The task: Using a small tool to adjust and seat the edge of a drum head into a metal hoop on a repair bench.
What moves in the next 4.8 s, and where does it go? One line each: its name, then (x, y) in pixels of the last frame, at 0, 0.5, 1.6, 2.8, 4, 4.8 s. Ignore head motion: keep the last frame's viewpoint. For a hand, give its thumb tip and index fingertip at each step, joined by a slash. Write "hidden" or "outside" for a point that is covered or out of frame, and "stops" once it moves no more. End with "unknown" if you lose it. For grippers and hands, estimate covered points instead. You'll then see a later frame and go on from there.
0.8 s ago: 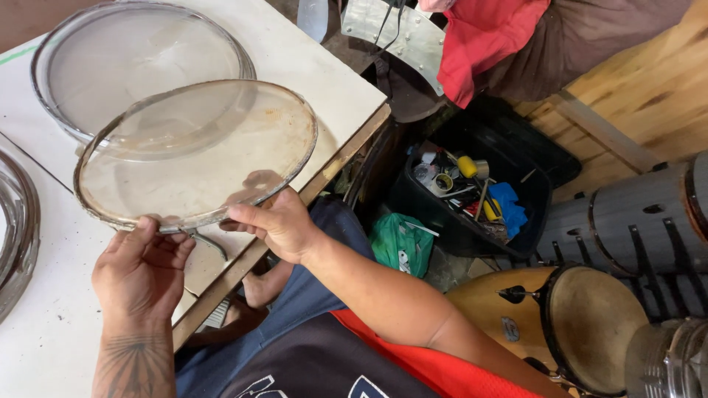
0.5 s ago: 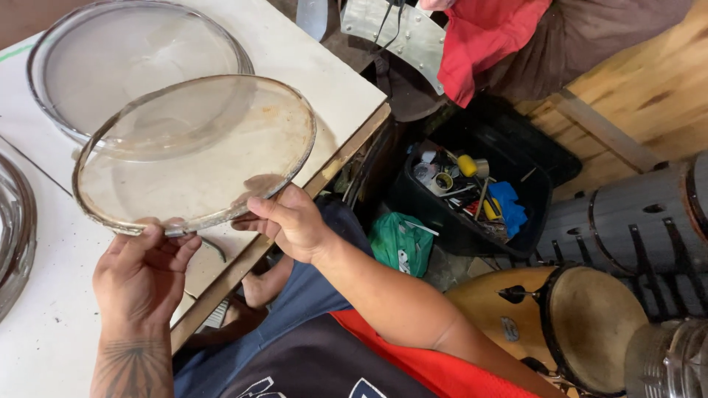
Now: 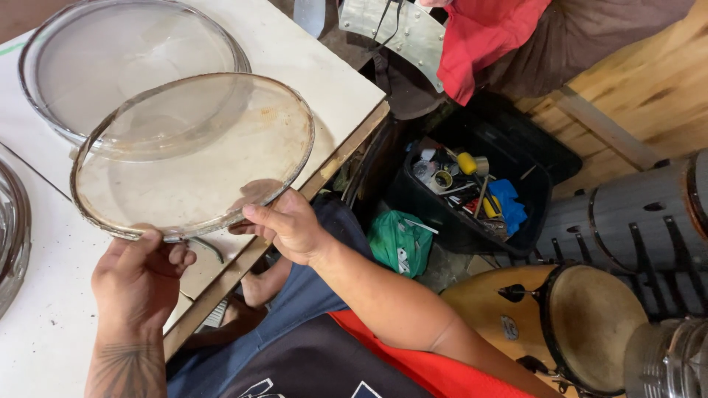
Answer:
stained translucent drum head with metal hoop: (193, 155) (192, 152) (184, 139) (197, 124) (218, 131) (201, 146)
left hand: (157, 237)/(155, 240) (176, 229)/(168, 260) (190, 234)/(176, 244) (119, 200)/(128, 201) (168, 210)/(175, 218) (84, 181)/(94, 192)
right hand: (246, 212)/(246, 191) (241, 213)/(250, 180) (244, 207)/(251, 167) (263, 173)/(268, 148) (272, 190)/(281, 174) (276, 172)/(280, 164)

